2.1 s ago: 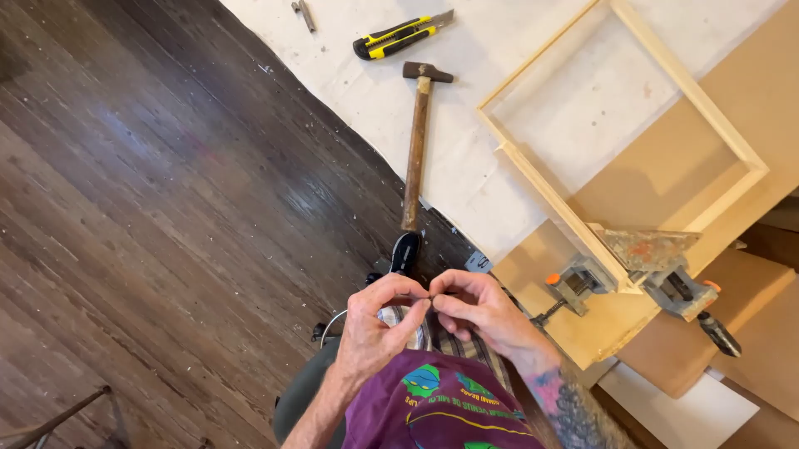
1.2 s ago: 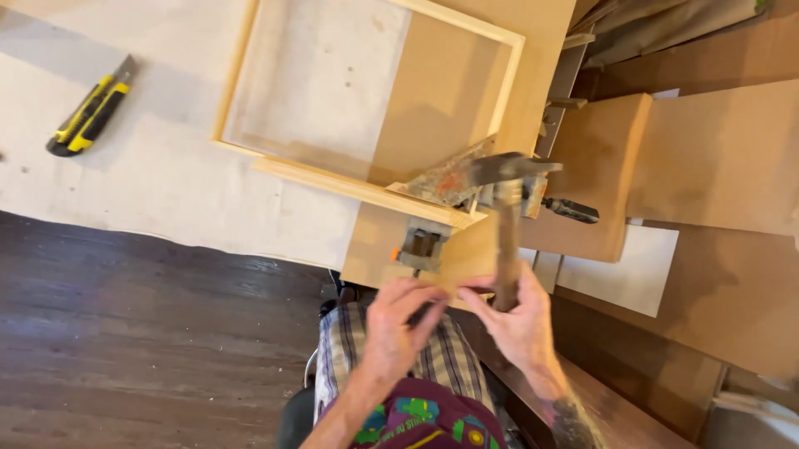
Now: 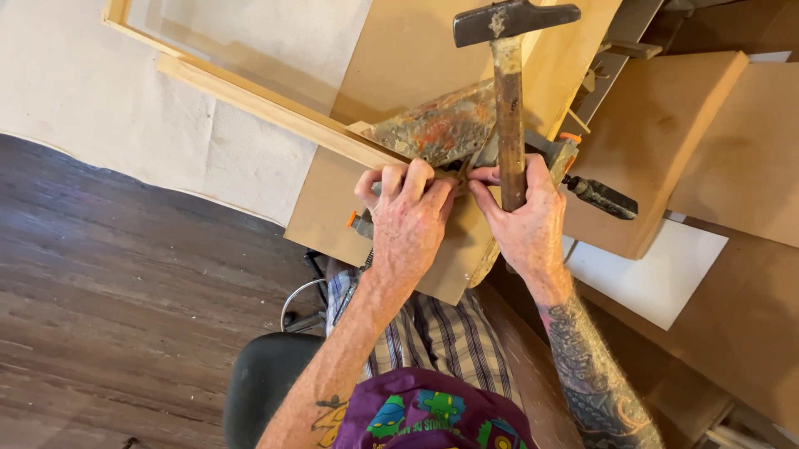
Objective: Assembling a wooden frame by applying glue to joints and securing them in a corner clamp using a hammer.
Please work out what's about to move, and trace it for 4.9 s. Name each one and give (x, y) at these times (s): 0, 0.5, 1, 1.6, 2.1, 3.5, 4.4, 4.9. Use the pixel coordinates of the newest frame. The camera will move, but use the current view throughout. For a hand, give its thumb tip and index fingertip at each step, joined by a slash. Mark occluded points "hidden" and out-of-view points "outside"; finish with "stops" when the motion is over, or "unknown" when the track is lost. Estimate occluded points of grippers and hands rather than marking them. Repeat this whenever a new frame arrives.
wooden-handled hammer: (508, 94) (501, 90) (501, 90) (505, 91) (506, 93) (487, 253) (485, 256) (566, 311)
left hand: (453, 181)/(440, 196) (454, 179)/(442, 196) (451, 181)/(443, 193) (451, 178)/(444, 192) (449, 175)/(443, 185) (440, 183)/(443, 187) (445, 181)/(445, 181) (457, 214)/(450, 131)
right hand: (471, 181)/(497, 173) (469, 178)/(490, 173) (469, 180)/(491, 173) (469, 179)/(491, 175) (469, 180)/(492, 175) (495, 324)/(509, 273) (496, 322)/(507, 273) (540, 368)/(577, 320)

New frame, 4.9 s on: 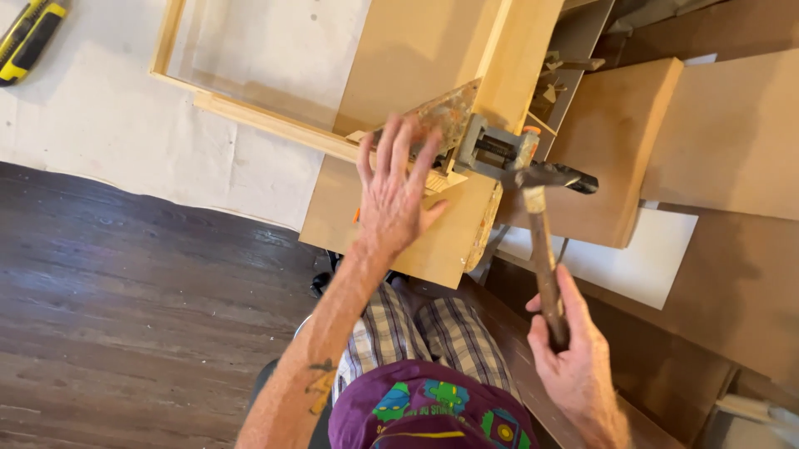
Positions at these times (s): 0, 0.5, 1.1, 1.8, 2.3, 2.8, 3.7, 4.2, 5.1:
wooden-handled hammer: (542, 243) (524, 229) (500, 231) (493, 229) (527, 226) (505, 229) (535, 227) (160, 186) (158, 152)
metal corner clamp: (474, 152) (474, 152) (474, 152) (474, 152) (474, 152) (474, 152) (474, 152) (474, 152) (456, 168)
left hand: (450, 205)/(435, 128) (451, 187)/(439, 114) (446, 192)/(439, 116) (451, 188)/(440, 115) (450, 188)/(440, 115) (444, 189)/(441, 115) (449, 219)/(438, 209) (290, 325)/(292, 322) (405, 269)/(397, 295)
right hand: (538, 322)/(562, 272) (524, 312)/(519, 304) (513, 303)/(510, 300) (511, 302)/(508, 294) (520, 299)/(514, 289) (520, 300)/(520, 296) (553, 316)/(533, 290) (217, 244)/(219, 208) (542, 180)/(576, 180)

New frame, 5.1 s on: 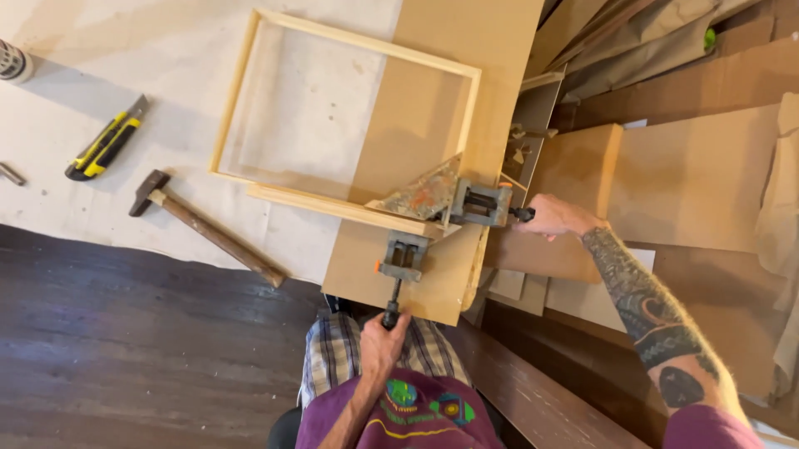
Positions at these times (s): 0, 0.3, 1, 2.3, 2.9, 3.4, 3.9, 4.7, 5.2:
paint-stained triangular block: (424, 195) (424, 195) (424, 195) (424, 195) (437, 195) (439, 197) (389, 160) stops
metal corner clamp: (443, 224) (441, 230) (443, 231) (449, 223) (446, 222) (441, 224) (430, 224) (430, 221) (425, 218)
thick mitred wooden batten: (342, 211) (342, 211) (342, 211) (342, 211) (342, 211) (342, 211) (342, 211) (316, 210) (287, 201)
left hand: (406, 312)/(401, 336) (394, 323)/(386, 337) (400, 333)/(384, 335) (438, 245)/(387, 211) (426, 229)/(413, 180) (432, 228)/(417, 182) (393, 193)/(361, 148) (386, 230)/(395, 213) (430, 240)/(426, 238)
right hand: (514, 230)/(541, 229) (522, 237)/(531, 244) (541, 217)/(537, 234) (549, 224)/(548, 223) (547, 219)/(541, 235) (550, 211)/(543, 240) (544, 218)/(541, 234) (552, 220)/(546, 223) (505, 172)/(497, 161)

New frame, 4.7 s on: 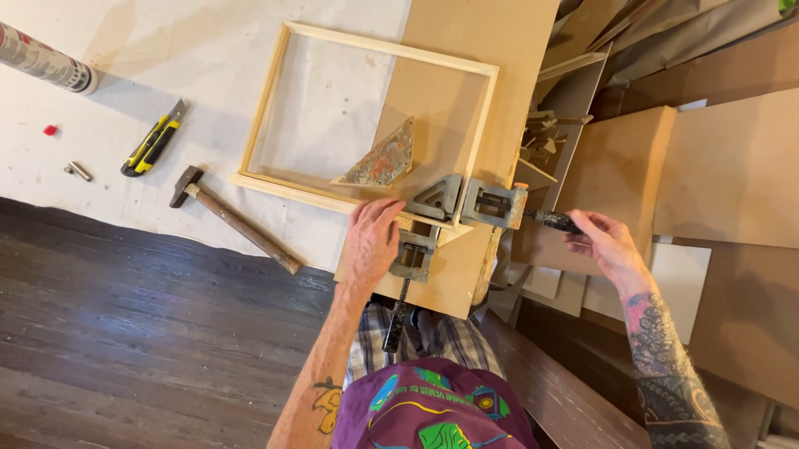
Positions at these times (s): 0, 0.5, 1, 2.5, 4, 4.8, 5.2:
rectangular wooden frame: (370, 122) (370, 122) (345, 83) (276, 377) (95, 310) (105, 320) (126, 313)
metal corner clamp: (452, 215) (462, 245) stops
thick mitred wooden batten: (325, 202) (309, 206) stops
left hand: (395, 223)/(403, 206) (442, 233)/(437, 231) (400, 164)/(427, 151) (331, 356)/(300, 321) outside outside outside
right hand: (574, 213)/(569, 216) (517, 163)/(508, 151) (473, 97)/(472, 44) (374, 288)/(349, 272) (421, 355)/(414, 301) (425, 401)/(451, 348) (448, 411)/(500, 401)

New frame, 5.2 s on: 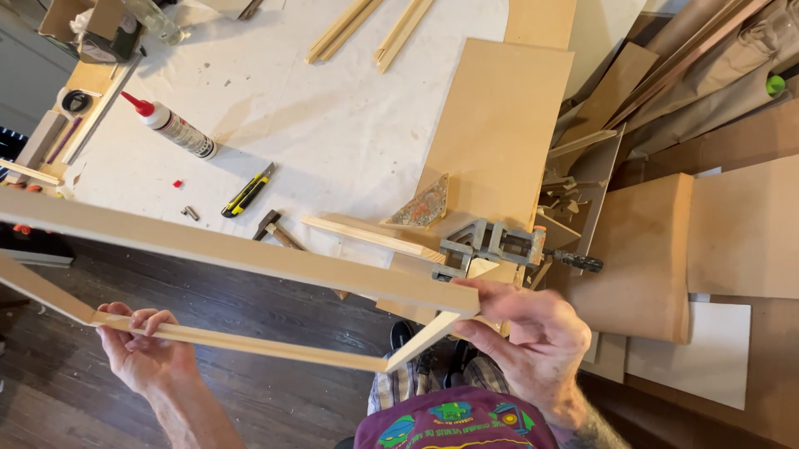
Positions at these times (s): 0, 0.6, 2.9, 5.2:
right hand: (462, 332)/(497, 316) (468, 308)/(491, 274) unknown

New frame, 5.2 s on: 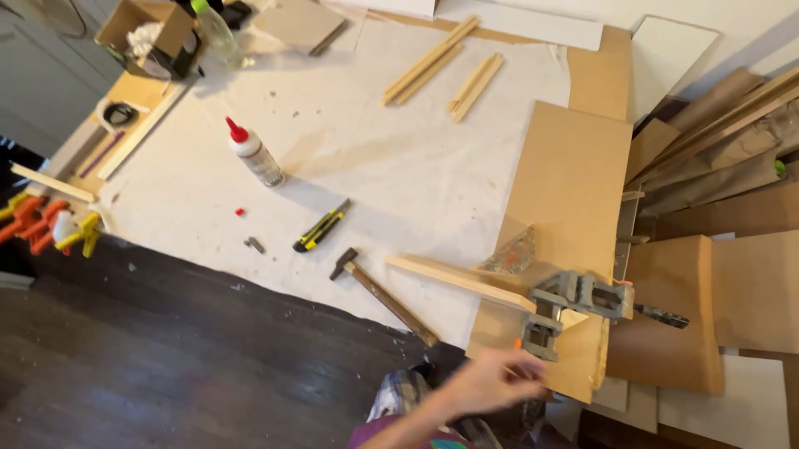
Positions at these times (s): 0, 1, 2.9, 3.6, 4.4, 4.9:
thick mitred wooden batten: (462, 282) (480, 286) (504, 308) stops
short wooden moulding strip: (467, 87) (467, 87) (429, 183) (408, 204) (438, 207) (465, 193)
long wooden moulding strip: (479, 87) (479, 87) (440, 189) (429, 211) (450, 214) (478, 232)
pair of wooden moulding strips: (473, 86) (473, 86) (438, 171) (422, 197) stops
left hand: (539, 387)/(547, 376) (465, 301)/(491, 292) (419, 242)/(414, 210) (398, 233)/(396, 228) (428, 252)/(428, 235) (464, 239)/(457, 223)

